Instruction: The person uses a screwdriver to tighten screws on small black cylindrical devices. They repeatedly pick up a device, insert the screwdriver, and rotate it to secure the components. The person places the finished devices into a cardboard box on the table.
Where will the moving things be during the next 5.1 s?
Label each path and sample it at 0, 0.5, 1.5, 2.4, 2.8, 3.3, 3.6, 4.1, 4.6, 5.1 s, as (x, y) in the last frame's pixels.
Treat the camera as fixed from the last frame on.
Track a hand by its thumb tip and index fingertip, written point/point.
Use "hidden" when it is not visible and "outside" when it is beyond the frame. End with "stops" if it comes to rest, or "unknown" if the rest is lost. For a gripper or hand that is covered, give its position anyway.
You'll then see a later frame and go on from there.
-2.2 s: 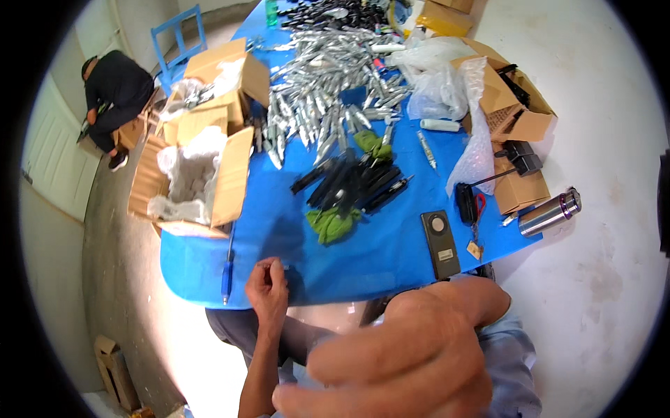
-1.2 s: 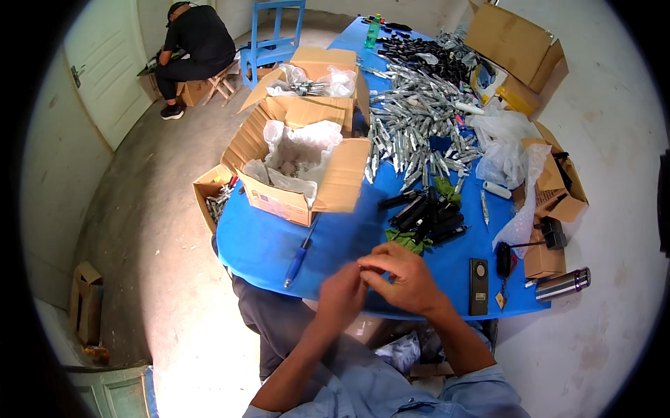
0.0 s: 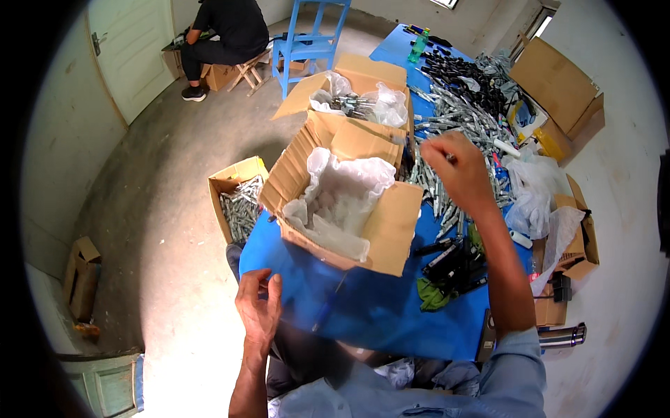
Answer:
black cylindrical device with metal tip: hidden hidden hidden hidden hidden hidden hidden hidden (411, 289) (329, 327)
small thin metal-tipped part: (388, 188) (376, 106) (357, 109) hidden hidden hidden hidden hidden hidden hidden
left hand: (276, 279)/(270, 275) (278, 279)/(272, 268) (274, 280)/(270, 271) (279, 266)/(272, 262) (276, 261)/(270, 257) (271, 258)/(265, 255) (271, 261)/(266, 258) (282, 260)/(275, 256) (279, 269)/(268, 256) (336, 336)/(301, 298)
right hand: (428, 153)/(428, 152) (379, 106)/(379, 106) (351, 119)/(354, 110) (462, 203)/(463, 192) (451, 289)/(458, 278) (447, 308)/(452, 298) (464, 284)/(471, 276) (469, 265)/(472, 263) (413, 319)/(407, 304) (341, 353)/(329, 320)

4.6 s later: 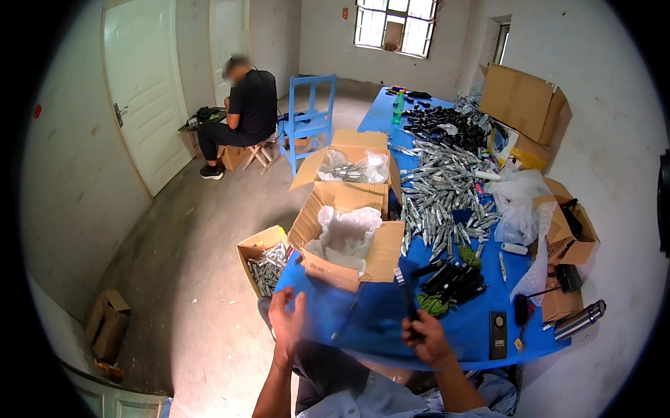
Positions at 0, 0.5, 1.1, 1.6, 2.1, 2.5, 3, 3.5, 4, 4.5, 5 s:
black cylindrical device with metal tip: (408, 300) (343, 330) (355, 346) (349, 339) (359, 344) (366, 334) (364, 337) (357, 342) (335, 359) (287, 346) (300, 352)
small black plastic cap: hidden (329, 317) (341, 334) (337, 329) (306, 319) hidden hidden hidden hidden hidden hidden
left hand: (302, 297)/(292, 289) (349, 336)/(319, 307) (346, 344)/(335, 322) (331, 336)/(325, 332) (304, 317)/(302, 319) (335, 339)/(337, 331) (344, 353)/(346, 346) (334, 361)/(334, 356) (336, 358)/(334, 354) (265, 329)/(271, 330) (283, 337)/(288, 334)
right hand: (415, 324)/(408, 313) (355, 352)/(343, 328) (361, 355)/(342, 334) (355, 349)/(346, 329) (366, 343)/(350, 333) (360, 341)/(353, 333) (357, 350)/(353, 341) (349, 355)/(346, 345) (338, 374)/(336, 362) (366, 361)/(366, 358) (581, 224)/(574, 232)

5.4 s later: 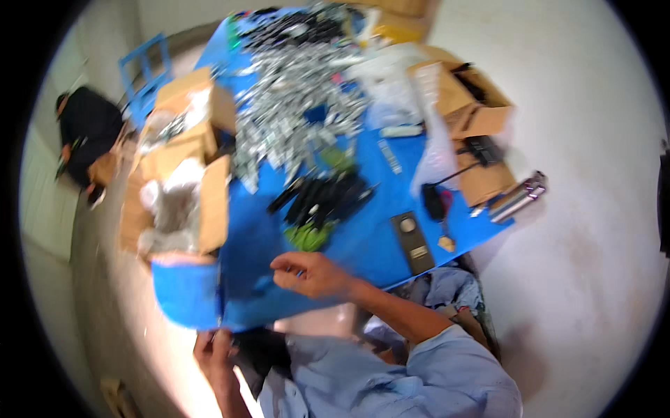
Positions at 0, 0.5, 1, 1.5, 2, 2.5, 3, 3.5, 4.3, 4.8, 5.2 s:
blue-handled screwdriver: (221, 297) (221, 297) (221, 311) (221, 326) (240, 338) (244, 338) (245, 337) (244, 337) (244, 336) (241, 338) (236, 334)
black cylindrical device with metal tip: (220, 335) (241, 310) (202, 284) (221, 274) (236, 282) (235, 283) (235, 284) stops
left hand: (222, 331)/(223, 328) (226, 321)/(223, 320) (230, 302)/(217, 293) (229, 346)/(218, 338) (251, 359)/(236, 345) (255, 360)/(241, 346) (256, 357)/(243, 342) (255, 357)/(242, 342) (254, 356)/(244, 340) (249, 363)/(244, 343) (241, 361)/(235, 339)
right hand: (282, 278)/(277, 265) (256, 321)/(245, 321) (208, 285)/(200, 277) (225, 283)/(216, 279) (248, 290)/(223, 276) (249, 290)/(223, 277) (247, 291)/(224, 279) stops

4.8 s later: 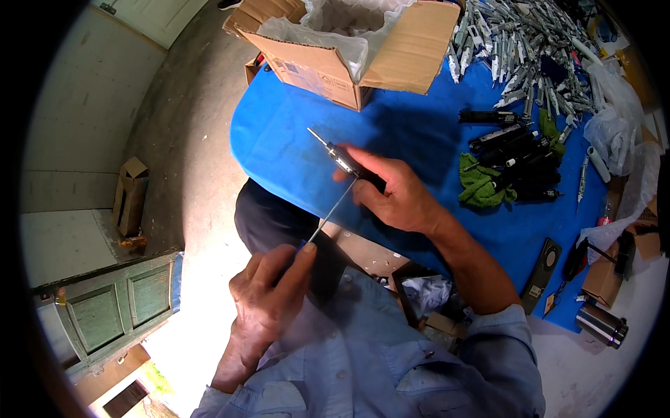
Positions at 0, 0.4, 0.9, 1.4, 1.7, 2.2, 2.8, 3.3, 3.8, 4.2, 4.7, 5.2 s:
blue-handled screwdriver: (312, 239) (311, 234) (305, 224) (301, 226) stops
left hand: (294, 268)/(311, 248) (287, 263)/(305, 238) (294, 247)/(292, 218) (299, 248)/(287, 227) (296, 251)/(294, 235) (296, 237)/(285, 225) (290, 233)/(294, 227) (289, 242)/(286, 224) (290, 254)/(287, 233) (285, 238)/(289, 231) (283, 232)/(294, 228) (288, 245)/(289, 232)

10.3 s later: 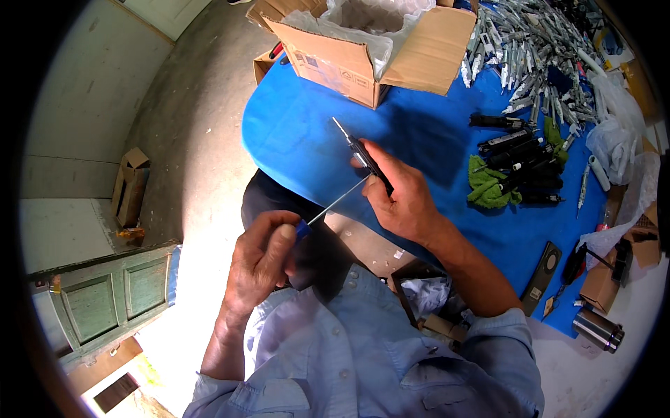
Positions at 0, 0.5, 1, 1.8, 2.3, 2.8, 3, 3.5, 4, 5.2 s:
blue-handled screwdriver: (311, 222) (310, 219) (309, 224) (311, 225) (310, 224) (309, 226) (306, 208) (349, 158) (350, 158) (243, 62)
left hand: (288, 233)/(294, 222) (285, 229)/(294, 223) (288, 233)/(296, 227) (292, 233)/(298, 226) (290, 234)/(299, 228) (299, 242)/(296, 229) (312, 227)/(305, 217) (364, 180)/(358, 179) (361, 173)/(351, 183) (270, 87)/(265, 99)

